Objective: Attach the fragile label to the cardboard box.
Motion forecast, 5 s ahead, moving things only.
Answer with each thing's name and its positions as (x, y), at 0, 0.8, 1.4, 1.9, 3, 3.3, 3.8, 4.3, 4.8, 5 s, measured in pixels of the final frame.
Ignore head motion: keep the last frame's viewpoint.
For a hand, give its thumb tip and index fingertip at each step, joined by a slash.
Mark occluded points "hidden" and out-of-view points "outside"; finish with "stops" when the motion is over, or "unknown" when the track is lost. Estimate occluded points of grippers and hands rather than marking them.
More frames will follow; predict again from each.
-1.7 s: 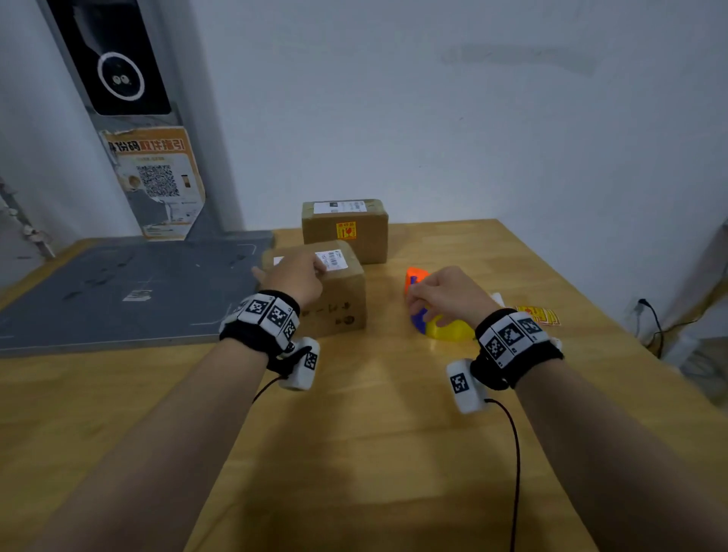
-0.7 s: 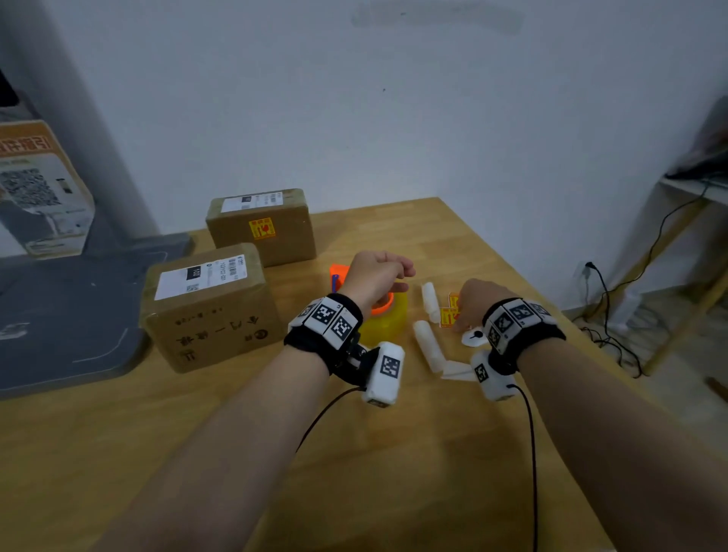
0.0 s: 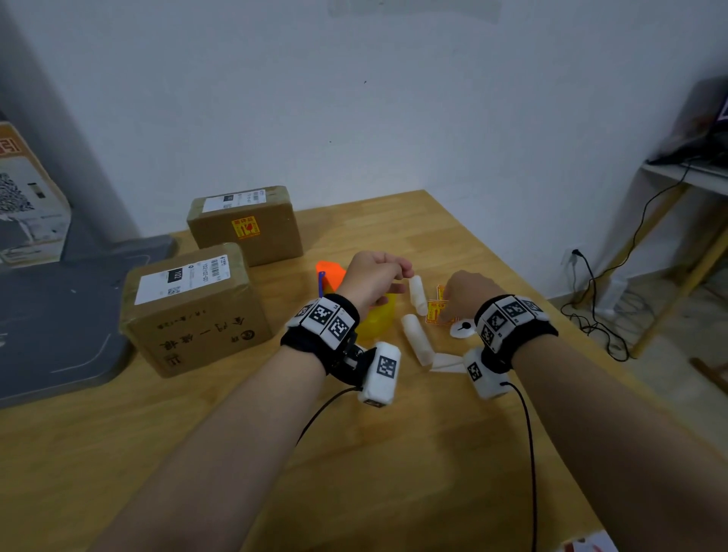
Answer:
yellow and red fragile label: hidden (432, 320) (433, 319) (409, 276) (216, 315) (232, 315) (231, 287) (224, 291) stops
left hand: (395, 274)/(411, 266) (392, 275)/(409, 267) (390, 281)/(408, 273) (365, 278)/(373, 270) (198, 309)/(203, 307) (218, 310)/(218, 310) (219, 286)/(221, 289) (207, 280)/(218, 280) stops
right hand: (441, 323)/(453, 309) (443, 329)/(445, 316) (443, 331)/(441, 314) (401, 277)/(421, 284) (224, 308)/(216, 306) (234, 307)/(230, 293) (233, 282)/(233, 283) (220, 279)/(219, 278) stops

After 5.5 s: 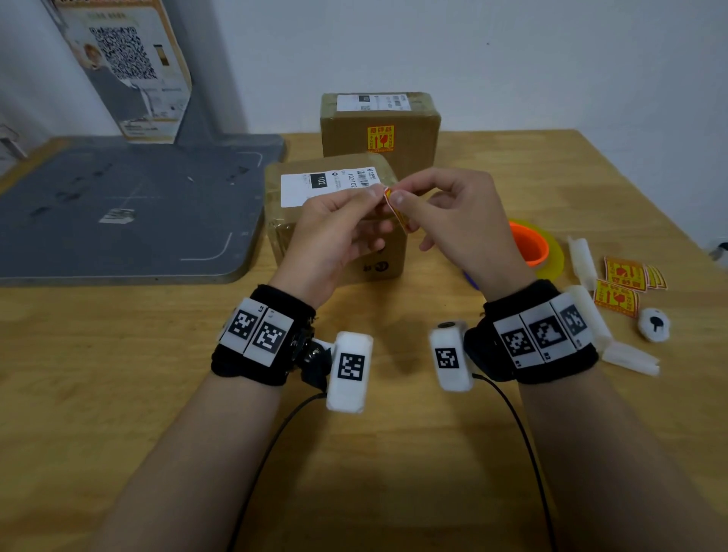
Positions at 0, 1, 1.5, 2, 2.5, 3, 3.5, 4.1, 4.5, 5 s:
yellow and red fragile label: (396, 209) (397, 207) (475, 180) (602, 210) (529, 230) (374, 241) (349, 254) (347, 247) stops
curled white label backing paper: hidden (390, 206) (408, 206) (474, 262) (542, 319) (610, 378) stops
left hand: (378, 193)/(392, 197) (374, 193)/(386, 221) (383, 196)/(395, 205) (591, 319)/(603, 334) (506, 221)/(521, 211) (376, 237)/(367, 217) (335, 253)/(330, 231) (331, 251)/(328, 250) (331, 243)/(327, 243) (322, 223)/(298, 200)
right hand: (395, 194)/(393, 195) (410, 187)/(402, 197) (506, 175)/(495, 183) (651, 199)/(627, 211) (556, 209)/(548, 225) (397, 228)/(394, 238) (365, 251)/(370, 254) (365, 240)/(364, 244) (364, 240)/(363, 241) (358, 235)/(359, 239)

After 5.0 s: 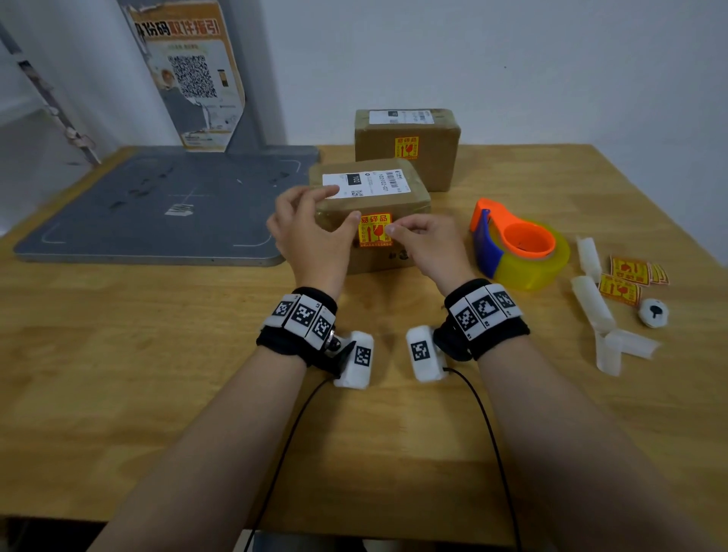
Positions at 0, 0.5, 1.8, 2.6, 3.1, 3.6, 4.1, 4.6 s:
cardboard box with white shipping label and printed characters: (370, 213) (370, 213) (370, 213) (370, 213) (370, 213) (370, 213) (367, 214) (393, 202)
yellow and red fragile label: (374, 230) (376, 228) (375, 229) (374, 227) (373, 226) (374, 228) (375, 227) (396, 212)
left hand: (358, 211)/(340, 191) (367, 215)/(353, 200) (364, 213)/(351, 200) (367, 214)/(351, 204) (370, 232)/(343, 202) (370, 217)/(340, 199) (357, 233)/(340, 200) (368, 205)/(364, 180)
right hand: (387, 224)/(387, 226) (388, 223)/(387, 224) (388, 225)/(388, 225) (373, 215)/(378, 192) (376, 234)/(387, 193) (372, 223)/(392, 202) (390, 224)/(392, 198) (428, 199)/(425, 179)

